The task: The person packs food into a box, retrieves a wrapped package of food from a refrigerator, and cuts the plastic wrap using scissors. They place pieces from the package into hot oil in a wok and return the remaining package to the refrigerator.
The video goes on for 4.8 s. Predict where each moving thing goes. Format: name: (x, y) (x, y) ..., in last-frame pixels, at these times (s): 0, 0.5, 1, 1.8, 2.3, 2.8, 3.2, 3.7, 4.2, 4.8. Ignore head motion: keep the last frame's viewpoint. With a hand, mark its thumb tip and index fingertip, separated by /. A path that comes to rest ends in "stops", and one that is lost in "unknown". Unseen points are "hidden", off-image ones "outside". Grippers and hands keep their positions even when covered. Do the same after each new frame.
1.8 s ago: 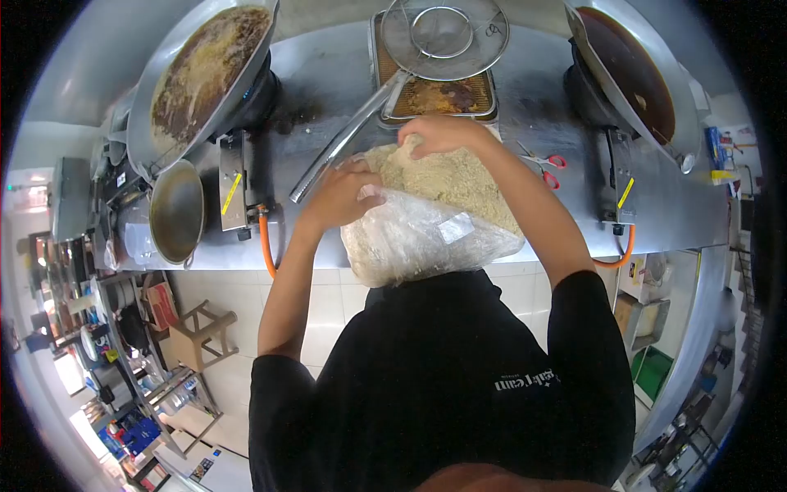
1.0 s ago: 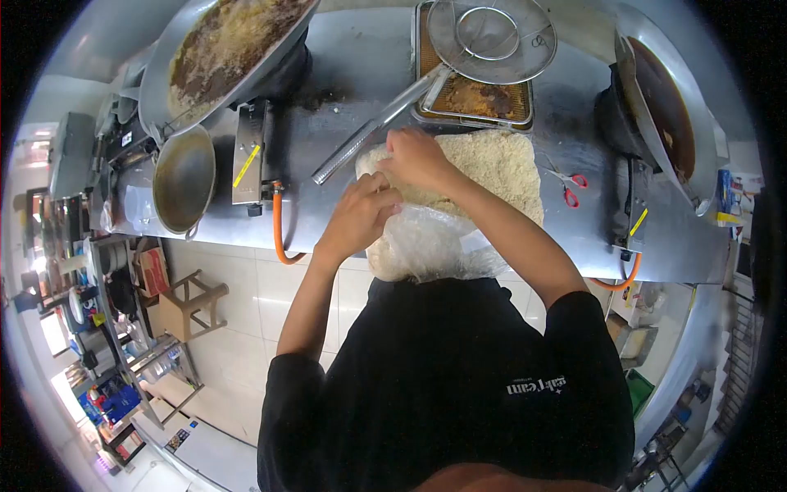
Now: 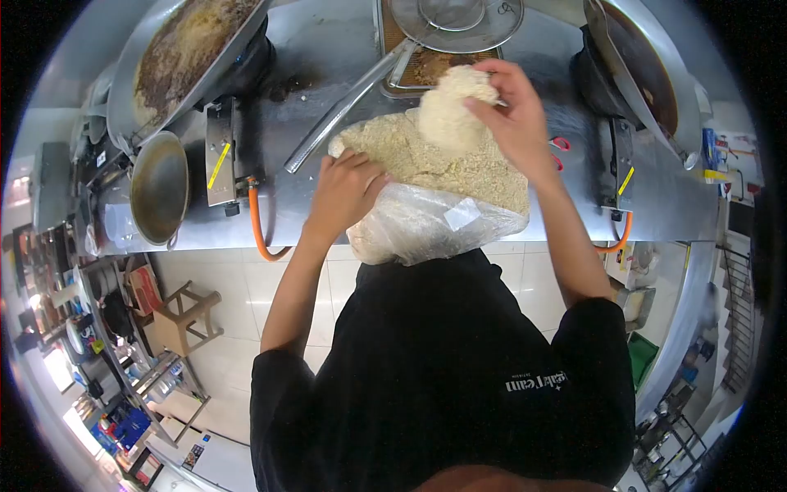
breaded cutlet: (455, 108) (518, 130) (512, 149) (454, 81) (119, 92) (113, 121) hidden hidden hidden hidden
left hand: (388, 183)/(385, 175) (416, 195)/(423, 180) (422, 177)/(420, 163) (389, 144)/(386, 127) (377, 198)/(372, 181) (378, 195)/(380, 184) (381, 179)/(384, 173) (375, 191)/(374, 191) (361, 187)/(362, 186) (370, 177)/(368, 177)
right hand: (467, 104)/(474, 71) (518, 132)/(524, 101) (516, 157)/(514, 133) (478, 89)/(474, 62) (131, 71)/(134, 48) (94, 51)/(98, 38) (407, 150)/(399, 146) (352, 202)/(334, 195) (371, 190)/(344, 187) (483, 170)/(464, 145)

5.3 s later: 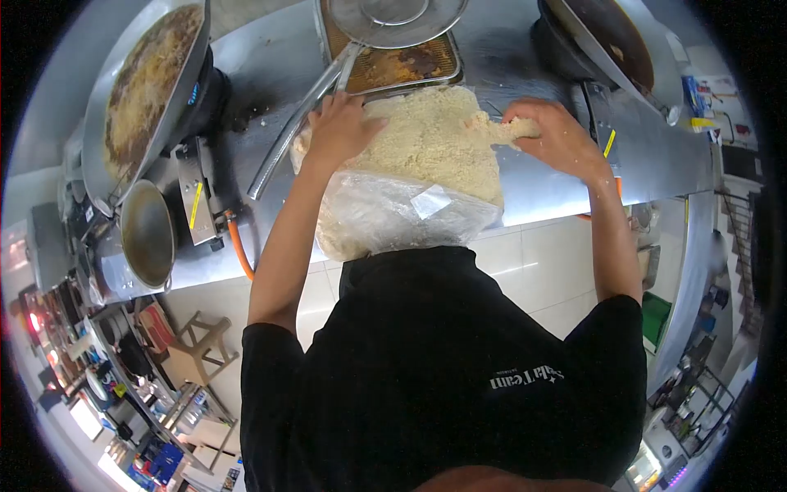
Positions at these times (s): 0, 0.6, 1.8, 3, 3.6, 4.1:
breaded cutlet: (502, 129) (503, 115) (172, 96) hidden hidden hidden
large breaded cutlet: hidden hidden (391, 115) (380, 117) (438, 79) (485, 100)
right hand: (521, 139)/(513, 120) (536, 125)/(513, 98) unknown

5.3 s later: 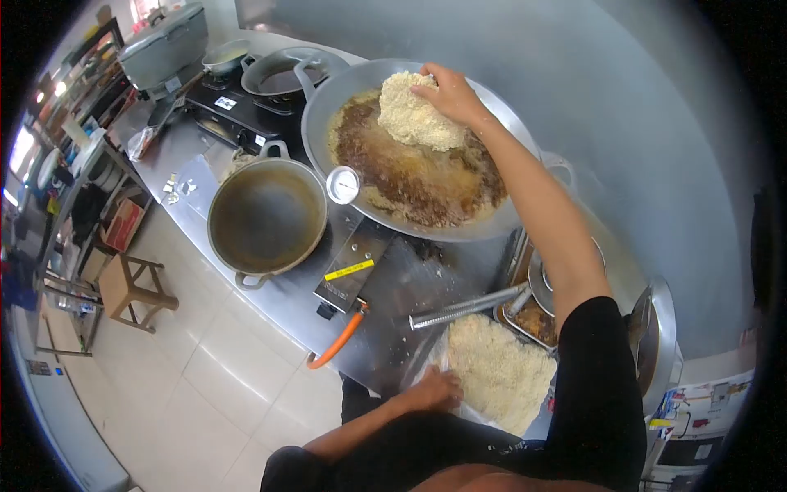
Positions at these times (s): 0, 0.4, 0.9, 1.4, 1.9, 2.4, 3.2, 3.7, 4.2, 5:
small breaded cutlet: (465, 330) (465, 330) (465, 330) (465, 330) (471, 326) (536, 361) (455, 154) (383, 143) hidden hidden
left hand: (453, 406)/(457, 400) (451, 406)/(457, 401) (453, 404)/(455, 400) (462, 410)/(463, 407) (466, 408)/(466, 406) (471, 404)/(471, 403) (482, 394)/(488, 377) (454, 395)/(460, 379) (422, 382)/(420, 376) (525, 368)/(528, 380)
right hand: (415, 91)/(425, 77) (424, 101)/(431, 89) (552, 68)/(551, 52) (479, 344)/(488, 319) (476, 336)/(486, 318) (535, 368)/(545, 356) (460, 144)/(464, 121) (402, 92)/(399, 81) (555, 391)/(557, 373) (504, 442)/(525, 422)

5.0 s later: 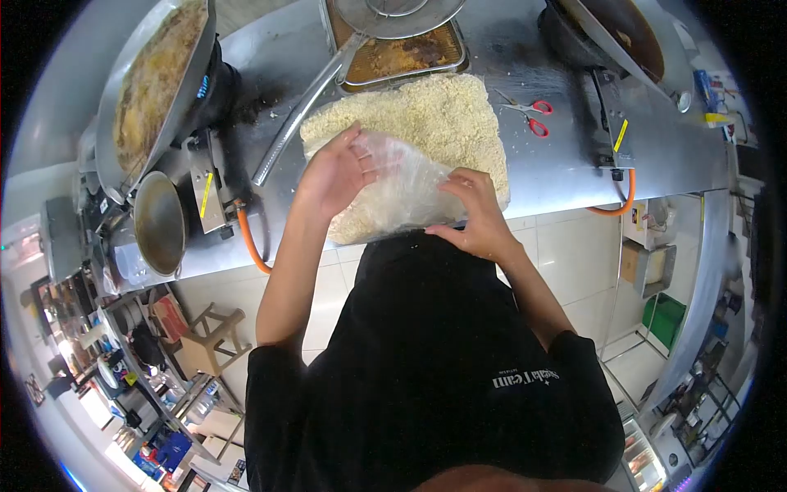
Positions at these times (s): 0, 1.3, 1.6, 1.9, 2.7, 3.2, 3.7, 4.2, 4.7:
plastic-wrapped tray of breaded cutlets: (406, 157) (406, 157) (406, 154) (412, 165) (474, 372) (527, 418) (548, 455) (537, 484) outside
left hand: (352, 126)/(376, 133) (290, 164)/(293, 163) (305, 168)/(317, 167) (317, 196)/(324, 187) (483, 419)/(477, 400) (566, 421)/(558, 415) (583, 447)/(576, 444) (565, 477)/(560, 474) outside
right hand: (436, 226)/(440, 183) (495, 84)/(497, 89) (499, 110)/(490, 121) (498, 112)/(485, 122) (437, 322)/(431, 319) (476, 437)/(481, 429) (517, 476)/(519, 469) outside outside

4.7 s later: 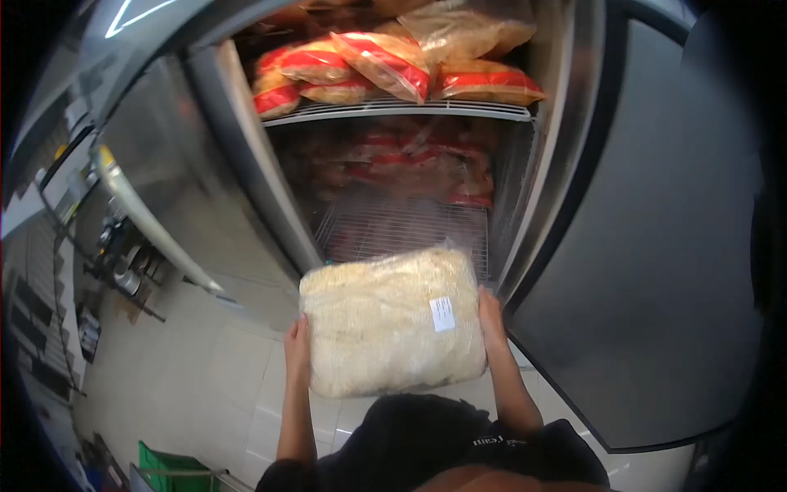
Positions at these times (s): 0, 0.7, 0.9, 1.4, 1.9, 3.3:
plastic-wrapped tray of breaded cutlets: (392, 322) (391, 307) (389, 301) (383, 285) (383, 285) hidden
steel refrigerator door: (646, 258) (646, 258) (646, 258) (646, 258) (675, 378) (276, 339)
left hand: (302, 317)/(313, 330) (337, 250)/(337, 256) (333, 255)/(334, 263) (324, 258)/(318, 249) (372, 431)/(377, 419) (294, 451)/(310, 445)
right hand: (480, 288)/(468, 294) (479, 292)/(477, 299) (477, 298)/(475, 307) (460, 316)/(458, 312) outside outside

